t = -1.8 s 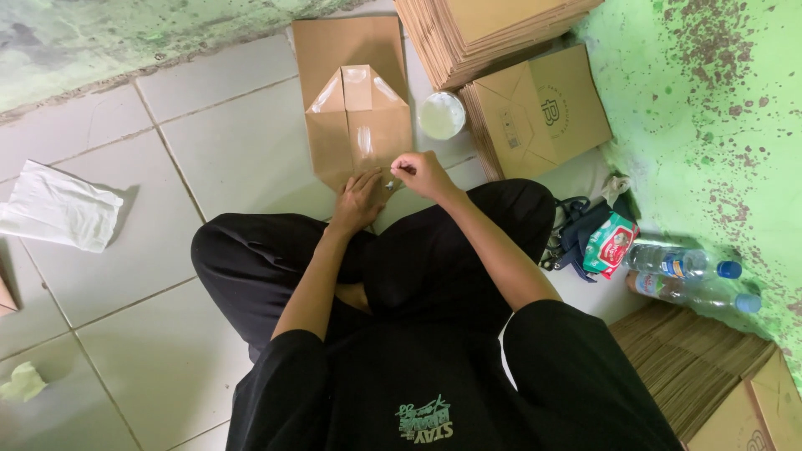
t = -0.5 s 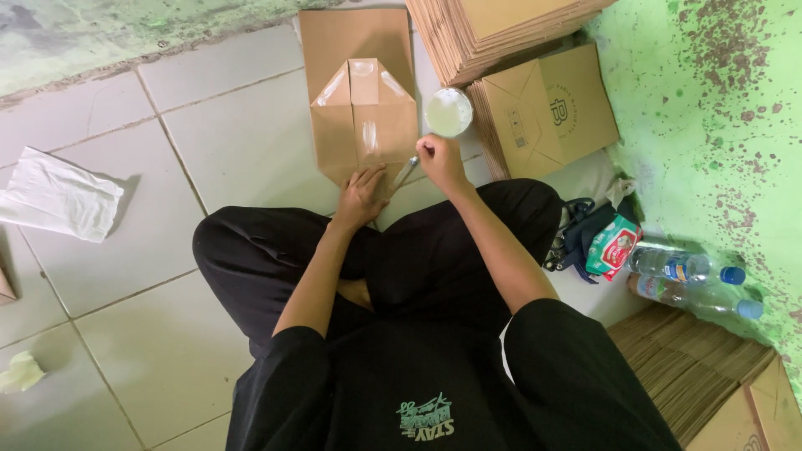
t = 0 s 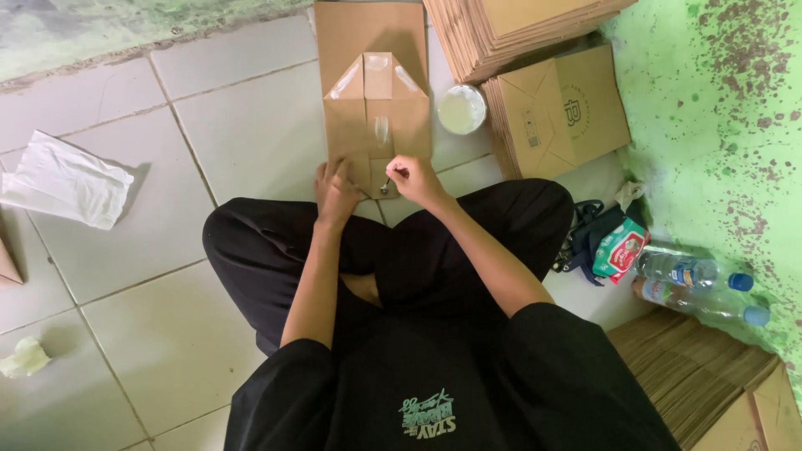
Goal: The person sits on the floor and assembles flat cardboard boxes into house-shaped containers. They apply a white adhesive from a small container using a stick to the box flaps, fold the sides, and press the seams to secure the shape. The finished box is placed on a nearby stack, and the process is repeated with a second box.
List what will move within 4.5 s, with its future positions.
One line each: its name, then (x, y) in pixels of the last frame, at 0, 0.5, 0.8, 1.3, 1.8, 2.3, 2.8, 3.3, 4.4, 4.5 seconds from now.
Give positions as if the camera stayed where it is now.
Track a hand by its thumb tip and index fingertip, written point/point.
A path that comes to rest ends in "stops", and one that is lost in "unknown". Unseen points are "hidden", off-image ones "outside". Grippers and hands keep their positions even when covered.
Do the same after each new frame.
thin glue applicator stick: (388, 180) (388, 184) (387, 187) (385, 185) (393, 184) (419, 146) (467, 114) (466, 118) (359, 167) (357, 168)
right hand: (388, 173)/(386, 173) (385, 175)/(386, 181) (386, 176)/(386, 179) (390, 174)/(391, 172) (395, 173)/(398, 169) (433, 133)/(436, 131) (476, 107)/(479, 104) (467, 109)/(474, 107) (362, 161)/(363, 156) (359, 160)/(360, 156)

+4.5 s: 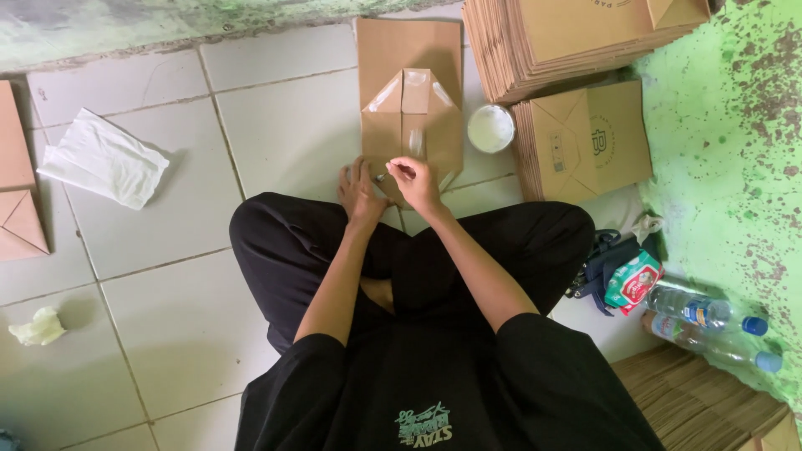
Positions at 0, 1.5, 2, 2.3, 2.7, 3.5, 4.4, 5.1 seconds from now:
thin glue applicator stick: (386, 173) (383, 174) (476, 130) (496, 129) (501, 127) (504, 127) (401, 171) (403, 180)
right hand: (389, 166)/(390, 162) (383, 163)/(381, 161) (485, 124)/(487, 120) (505, 124)/(507, 120) (512, 120)/(515, 117) (526, 120)/(530, 119) (412, 158)/(416, 153) (409, 166)/(413, 162)

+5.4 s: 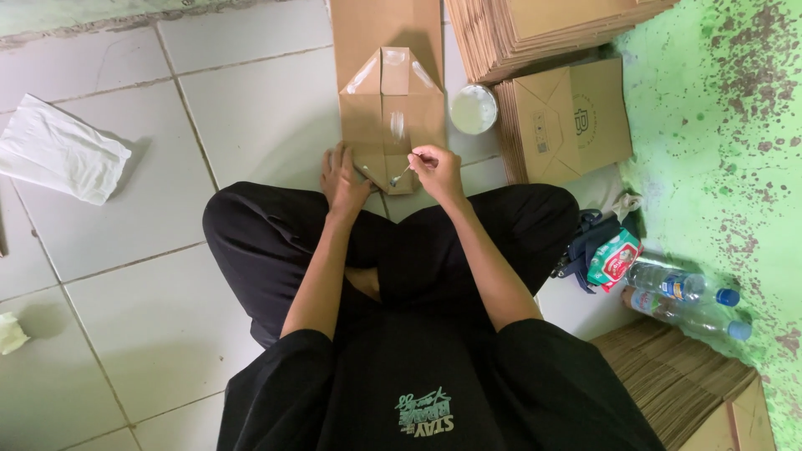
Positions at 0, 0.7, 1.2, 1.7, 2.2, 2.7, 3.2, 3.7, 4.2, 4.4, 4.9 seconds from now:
thin glue applicator stick: (403, 173) (440, 158) (439, 144) (410, 109) (384, 158) (371, 156) (403, 169) (428, 162) (432, 166) (454, 139) (481, 112)
left hand: (369, 184)/(350, 149) (369, 185)/(350, 150) (369, 184)/(350, 150) (369, 184)/(351, 151) (369, 184)/(351, 149) (372, 184)/(350, 149) (370, 184)/(349, 147) (369, 185)/(348, 148) (371, 185)/(349, 149) (367, 188)/(349, 149) (352, 138)/(341, 133)
right hand: (409, 156)/(414, 152) (453, 145)/(455, 140) (455, 131)/(457, 127) (419, 96)/(420, 93) (389, 145)/(389, 138) (375, 143)/(373, 139) (409, 156)/(407, 154) (438, 149)/(436, 144) (437, 154)/(435, 153) (470, 128)/(469, 124) (467, 98)/(468, 88)

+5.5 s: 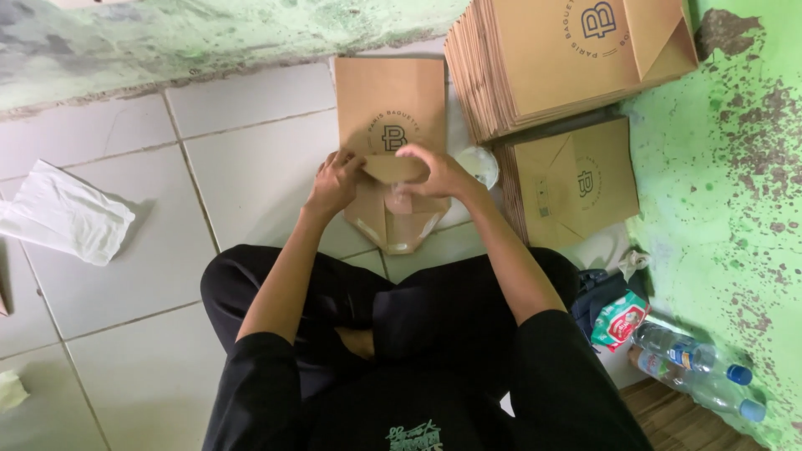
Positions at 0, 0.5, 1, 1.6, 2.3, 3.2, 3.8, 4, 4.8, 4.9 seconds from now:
left hand: (354, 174)/(363, 164) (351, 185)/(361, 167) (348, 178)/(353, 171) (363, 186)/(353, 166) (363, 186)/(368, 168) (356, 247)/(377, 192) (364, 211)/(380, 196) (369, 215)/(377, 197) (336, 221)/(377, 189) (337, 225)/(374, 186)
right hand: (396, 196)/(399, 156) (376, 192)/(364, 166) (366, 179)/(365, 176) (394, 207)/(373, 201) (415, 184)/(411, 160) (440, 252)/(420, 215) (425, 214)/(410, 203) (391, 220)/(403, 204) (358, 209)/(378, 186) (364, 202)/(377, 184)

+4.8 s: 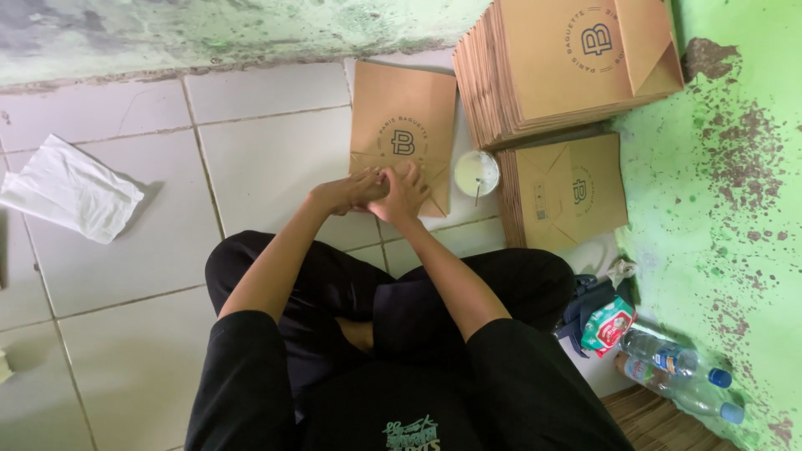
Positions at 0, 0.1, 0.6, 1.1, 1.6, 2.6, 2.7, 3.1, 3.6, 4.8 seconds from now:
left hand: (340, 214)/(382, 185) (341, 218)/(378, 182) (341, 223)/(379, 185) (368, 208)/(375, 186) (359, 223)/(380, 179) (373, 212)/(380, 183) (372, 208)/(380, 184) (379, 213)/(383, 194) (372, 216)/(386, 187) (384, 219)/(394, 183)
right hand: (363, 202)/(384, 181) (370, 196)/(383, 179) (390, 178)/(382, 175) (408, 202)/(397, 180) (389, 203)/(382, 185) (425, 220)/(419, 208) (430, 224)/(427, 217) (421, 226)/(413, 209) (395, 216)/(387, 177) (412, 203)/(433, 190)

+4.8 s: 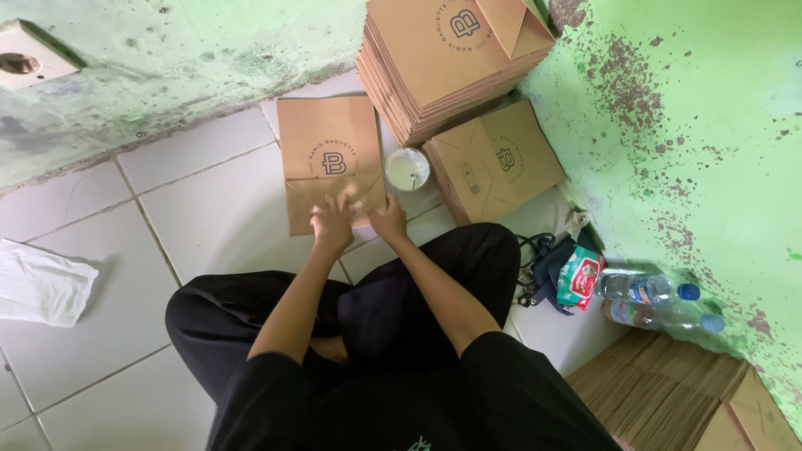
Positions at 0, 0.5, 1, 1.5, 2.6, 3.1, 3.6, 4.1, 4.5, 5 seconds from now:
brown paper bag: (332, 163) (312, 165) (484, 97) (487, 104) (494, 161) (503, 156) stops
left hand: (344, 232)/(344, 197) (330, 242)/(322, 245) (444, 165)/(425, 150) (453, 152)/(426, 129) (453, 180)/(434, 157) (467, 186)/(449, 146) (477, 193)/(455, 148) (482, 182)/(462, 140) (469, 183)/(459, 140) (466, 189)/(461, 141)
right hand: (364, 210)/(382, 194) (360, 224)/(368, 194) (502, 193)/(506, 166) (491, 189)/(491, 171) (561, 200)/(527, 186) (536, 194)/(527, 190) (497, 203)/(522, 185) (482, 225)/(509, 175) (521, 202)/(534, 211) (511, 190)/(508, 196)

